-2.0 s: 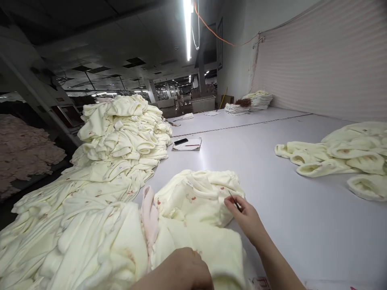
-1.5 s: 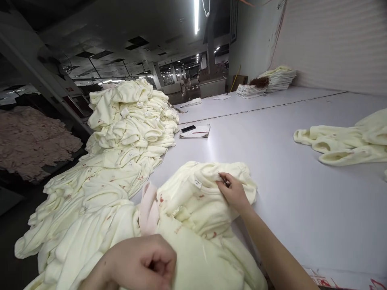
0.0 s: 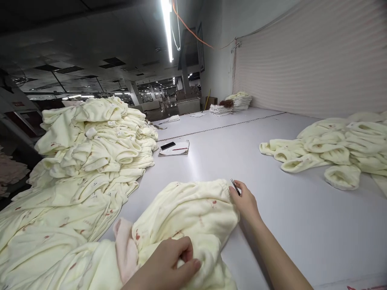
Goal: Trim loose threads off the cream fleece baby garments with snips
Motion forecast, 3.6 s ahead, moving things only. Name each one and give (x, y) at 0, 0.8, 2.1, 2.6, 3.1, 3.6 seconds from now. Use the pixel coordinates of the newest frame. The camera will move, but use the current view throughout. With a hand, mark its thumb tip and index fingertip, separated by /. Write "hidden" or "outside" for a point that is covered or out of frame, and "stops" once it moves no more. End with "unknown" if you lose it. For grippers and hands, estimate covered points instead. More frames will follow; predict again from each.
black thread snips: (236, 188) (242, 205) (228, 196) (231, 212) (237, 208) (243, 210)
cream fleece baby garment with pink trim: (186, 229) (189, 224) (194, 224) stops
left hand: (196, 261)/(190, 267) (214, 223)/(209, 227) (210, 214)/(213, 208) (213, 213)/(217, 202) (209, 217)/(211, 211) (204, 214)/(209, 218)
right hand: (228, 188)/(229, 184) (232, 207)/(230, 202) (225, 196)/(225, 197) (225, 210)/(221, 208) (232, 205)/(227, 203) (235, 207)/(232, 207)

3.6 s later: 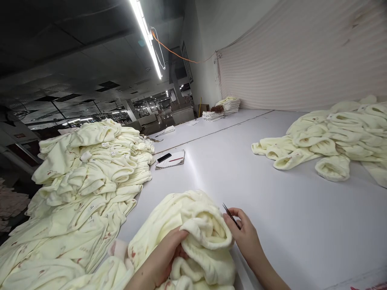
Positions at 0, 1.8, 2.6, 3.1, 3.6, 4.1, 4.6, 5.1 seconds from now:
black thread snips: (232, 217) (211, 219) (217, 218) (213, 225) (216, 225) (216, 230) (219, 228) (216, 229)
left hand: (191, 227)/(198, 231) (203, 235)/(202, 217) (195, 221)/(196, 222) (192, 218)/(197, 218) (195, 223)/(200, 219) (197, 229)/(200, 226) (194, 234)/(195, 220) (194, 236)/(199, 222)
right hand: (224, 215)/(222, 216) (205, 219)/(200, 219) (209, 219)/(208, 218) (206, 225)/(203, 224) (210, 225)/(205, 221) (211, 229)/(205, 226) (214, 229)/(207, 222) (210, 227)/(204, 225)

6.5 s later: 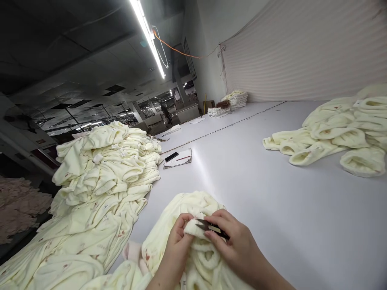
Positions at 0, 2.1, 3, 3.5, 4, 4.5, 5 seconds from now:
black thread snips: (212, 229) (216, 212) (210, 229) (210, 222) (207, 227) (220, 223) (206, 257)
cream fleece baby garment with pink trim: (193, 246) (186, 236) (190, 245) (190, 245) (189, 246) (190, 247) (188, 244)
left hand: (198, 226)/(194, 222) (198, 235)/(198, 230) (187, 223)/(194, 215) (184, 222)/(182, 220) (186, 226)/(186, 222) (178, 220)/(186, 216) (194, 230)/(191, 217)
right hand: (210, 228)/(202, 221) (207, 210)/(207, 206) (203, 229)/(201, 224) (205, 223)/(202, 218) (200, 225)/(195, 224) (212, 222)/(210, 219) (201, 258)/(196, 244)

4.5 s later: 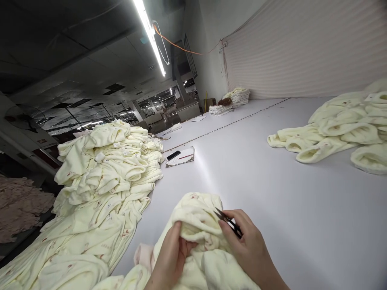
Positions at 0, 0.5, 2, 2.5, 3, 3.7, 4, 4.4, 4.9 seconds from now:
black thread snips: (230, 223) (217, 259) (232, 218) (213, 205) (214, 211) (212, 208) (202, 225) (202, 226) (199, 232)
cream fleece baby garment with pink trim: (200, 248) (198, 245) (196, 249) (189, 239) (191, 240) (192, 246) (190, 251) (191, 253) (186, 258)
left hand: (186, 220)/(193, 216) (203, 231)/(199, 217) (213, 249)/(210, 231) (189, 235)/(192, 234) (181, 220)/(179, 204) (188, 226)/(192, 226) (188, 231)/(193, 210) (190, 234)/(196, 214) (175, 226)/(170, 224)
right hand: (222, 222)/(219, 219) (212, 260)/(206, 245) (225, 215)/(222, 216) (202, 203)/(204, 207) (202, 216)/(200, 209) (208, 209)/(207, 206) (198, 229)/(196, 216) (199, 226)/(195, 218) (196, 234)/(190, 219)

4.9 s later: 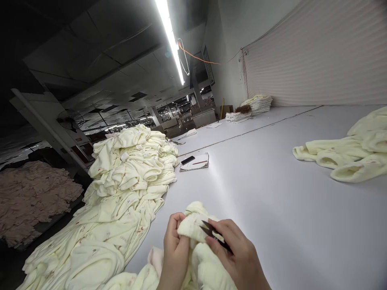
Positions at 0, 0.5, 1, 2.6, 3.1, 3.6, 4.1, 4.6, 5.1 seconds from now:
black thread snips: (216, 235) (212, 237) (233, 232) (241, 219) (201, 222) (203, 265) (211, 238) (184, 239) (192, 229)
cream fleece baby garment with pink trim: (203, 258) (205, 259) (206, 259) hidden (201, 285) outside (179, 288) stops
left hand: (192, 225)/(188, 223) (199, 233)/(198, 229) (192, 231)/(197, 221) unknown
right hand: (213, 236)/(207, 222) (211, 239)/(204, 226) (226, 230)/(222, 225) (229, 221)/(234, 228) (196, 227)/(199, 223) (193, 287)/(196, 273) (208, 246)/(195, 232) (183, 245)/(176, 242) (182, 234)/(187, 236)

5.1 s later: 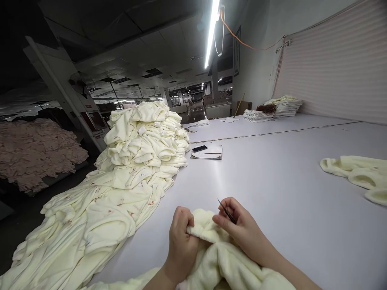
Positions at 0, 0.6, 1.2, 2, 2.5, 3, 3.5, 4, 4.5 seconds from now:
black thread snips: (227, 212) (216, 231) (225, 208) (214, 227) (223, 197) (216, 202) (218, 216) (219, 215) (214, 211)
cream fleece baby garment with pink trim: (215, 262) (207, 262) (212, 257) (201, 263) (210, 255) (210, 255) (205, 254) stops
left hand: (192, 228)/(191, 231) (194, 229)/(190, 234) (202, 224)/(206, 232) (191, 207)/(202, 204) (189, 221)/(193, 206) (192, 220)/(195, 214) (188, 211)/(193, 208) (184, 208)/(188, 208) (182, 204)/(186, 205)
right hand: (217, 214)/(220, 217) (217, 233)/(210, 228) (224, 211)/(221, 210) (210, 234)/(204, 221) (217, 197)/(219, 202) (216, 204)/(214, 205) (213, 219)/(209, 212) (214, 221)/(210, 215) (200, 217)/(209, 217)

